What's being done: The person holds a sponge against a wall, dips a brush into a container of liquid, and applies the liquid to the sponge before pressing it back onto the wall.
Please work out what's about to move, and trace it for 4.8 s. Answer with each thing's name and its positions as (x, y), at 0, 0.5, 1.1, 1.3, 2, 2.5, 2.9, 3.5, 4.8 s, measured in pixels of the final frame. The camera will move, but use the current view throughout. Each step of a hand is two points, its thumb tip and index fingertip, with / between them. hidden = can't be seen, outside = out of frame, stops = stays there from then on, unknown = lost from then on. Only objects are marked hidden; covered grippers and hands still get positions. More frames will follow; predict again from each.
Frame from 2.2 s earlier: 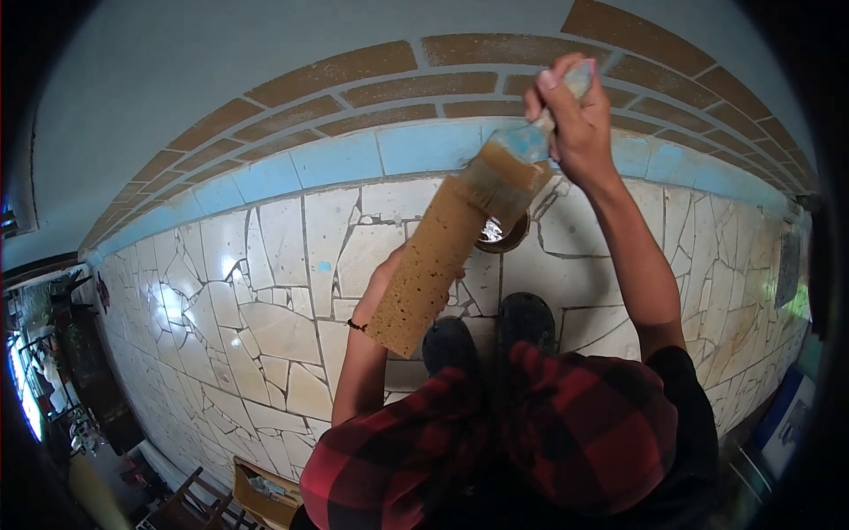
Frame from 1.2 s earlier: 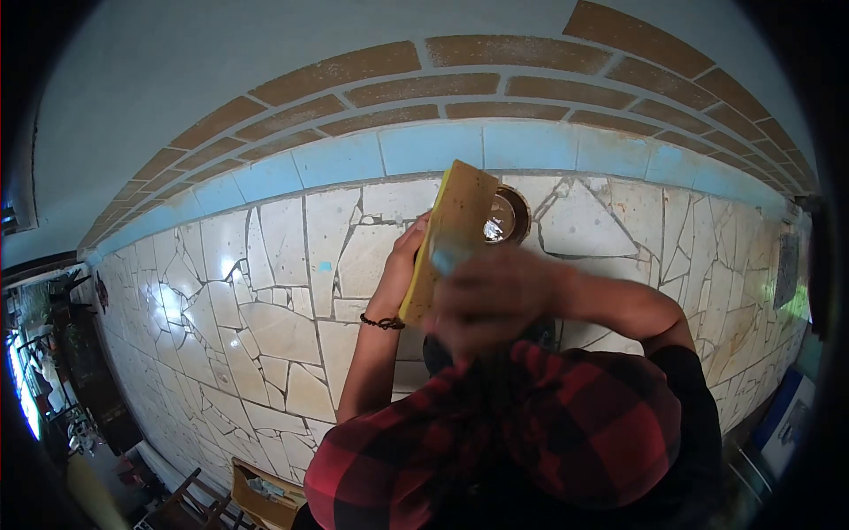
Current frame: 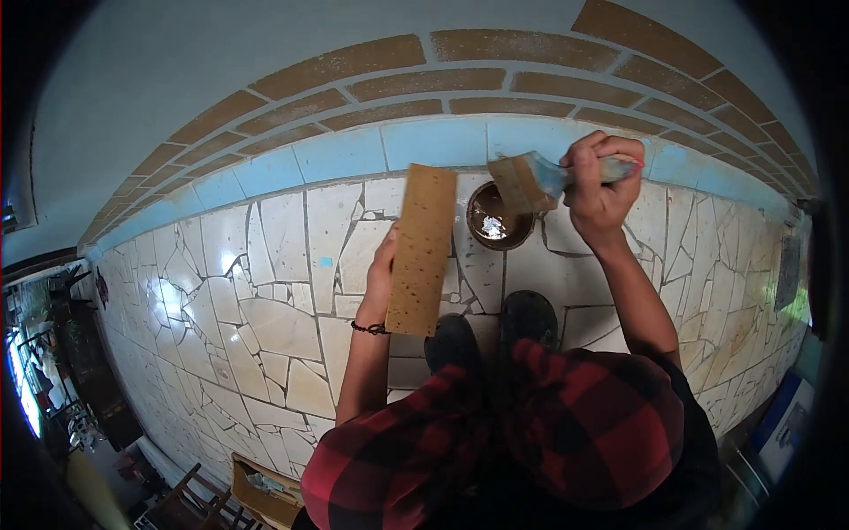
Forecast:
yellow sponge block with brown painted face and black backing: (422, 249) (409, 240) (414, 241) (417, 242) (465, 236) (472, 254) (469, 262) (469, 266) (441, 241)
wide paintbrush with blue-stained ferrule: (549, 176) (494, 210) (534, 195) (534, 198) (539, 209) (545, 212) (541, 203) (548, 159) (466, 239)
left hand: (393, 232)/(419, 220) (380, 230)/(406, 218) (384, 232)/(408, 219) (387, 233)/(411, 220) (438, 223)/(457, 203) (449, 235)/(474, 220) (447, 235)/(475, 226) (443, 236)/(463, 227) (414, 223)/(435, 204)
right hand: (572, 152)/(590, 150) (488, 210)/(503, 200) (552, 166)/(561, 169) (563, 162)/(562, 172) (577, 153)/(575, 164) (591, 149)/(601, 155) (572, 147)/(586, 148) (572, 114)/(586, 119) (476, 314)/(488, 297)

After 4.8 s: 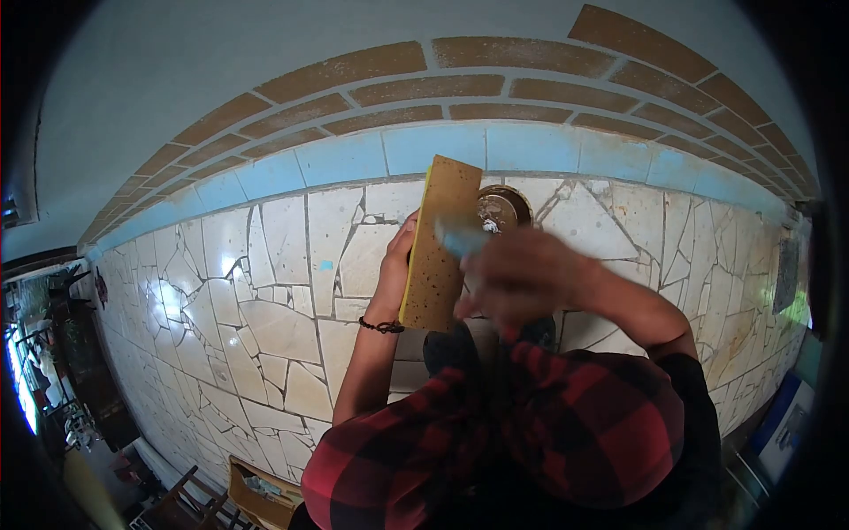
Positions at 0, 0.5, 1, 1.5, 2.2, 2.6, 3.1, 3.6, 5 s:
yellow sponge block with brown painted face and black backing: (440, 244) (442, 256) (436, 251) (436, 261) (425, 267) (428, 269) (421, 258) (428, 228) (433, 241)
wide paintbrush with blue-stained ferrule: (464, 240) (491, 191) (456, 294) (503, 168) (537, 147) (521, 148) (510, 144) (435, 314) (440, 298)
left hand: (414, 226)/(434, 208) (417, 229)/(441, 219) (411, 229)/(435, 218) (411, 232)/(439, 224) (415, 241)/(440, 238) (410, 235)/(437, 236) (409, 228)/(436, 226) (406, 214)/(423, 196) (407, 227)/(426, 208)
right hand: (474, 313)/(486, 296) (494, 161)/(509, 151) (466, 336)/(479, 321) (515, 176)/(539, 162) (558, 90)/(564, 96) (551, 86)/(554, 96) (534, 90)/(538, 94) (462, 349)/(466, 334) (461, 332)/(475, 310)

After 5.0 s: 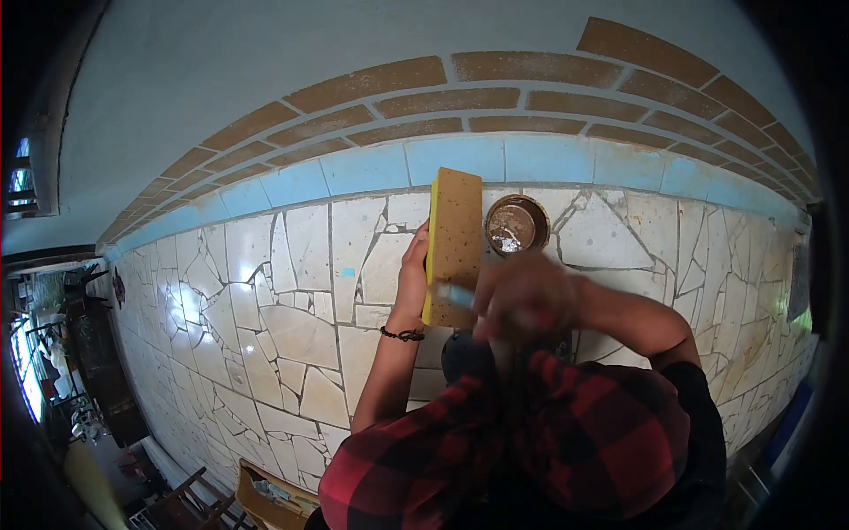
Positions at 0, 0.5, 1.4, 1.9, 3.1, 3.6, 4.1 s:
yellow sponge block with brown painted face and black backing: (454, 248) (462, 242) (409, 246) (421, 209) (503, 63) (504, 49) (499, 47)
wide paintbrush with blue-stained ferrule: (460, 297) (484, 218) (524, 213) (530, 226) stops
left hand: (429, 234)/(447, 216) (436, 224)/(454, 208) (379, 242)/(403, 230) (416, 275)/(378, 203) (420, 131)/(449, 94) (432, 118)/(461, 71) (429, 115)/(460, 68)
right hand: (480, 328)/(493, 307) (499, 256)/(499, 251) (574, 191)/(563, 193) (658, 217)/(681, 208) (587, 108)/(600, 74) (581, 101)/(593, 66) (575, 97)/(586, 60)

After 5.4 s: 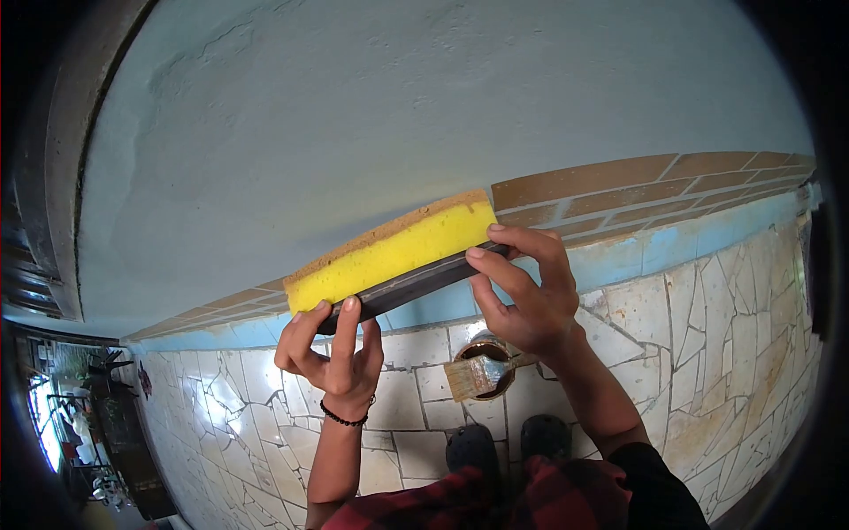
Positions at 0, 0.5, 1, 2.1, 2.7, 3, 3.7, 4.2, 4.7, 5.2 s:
yellow sponge block with brown painted face and black backing: (395, 258) (391, 255) (386, 255) (378, 255) (373, 263) (372, 268) (381, 257) (386, 248) (390, 241) (389, 235)
left hand: (358, 322)/(356, 303) (360, 315)/(353, 295) (357, 308)/(353, 286) (357, 301)/(346, 276) (377, 283)/(338, 305) (378, 283)/(339, 304) (374, 278)/(344, 302) (384, 276)/(360, 301) (388, 267)/(362, 289) (387, 250)/(359, 275)
right hand: (483, 271)/(475, 257) (484, 271)/(470, 252) (481, 265)/(465, 252) (473, 269)/(454, 254) (478, 274)/(451, 260) (475, 289)/(444, 279) (464, 295)/(415, 285) (464, 282)/(415, 283) (459, 272)/(417, 273) (460, 255)/(411, 253)

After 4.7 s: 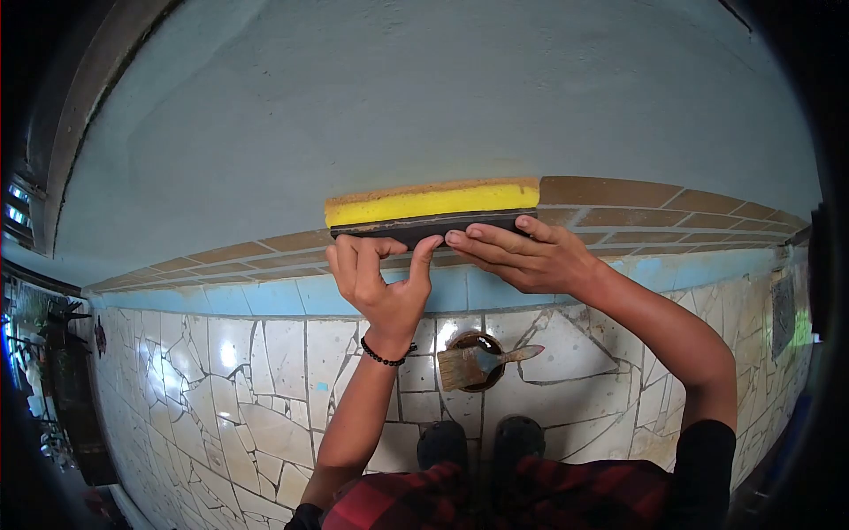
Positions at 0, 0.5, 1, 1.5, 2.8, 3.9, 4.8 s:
right hand: (487, 254)/(452, 246) (491, 238)/(450, 226) (497, 262)/(455, 241) (497, 250)/(455, 232) (495, 298)/(486, 242) (494, 294)/(483, 235) (498, 286)/(482, 230)

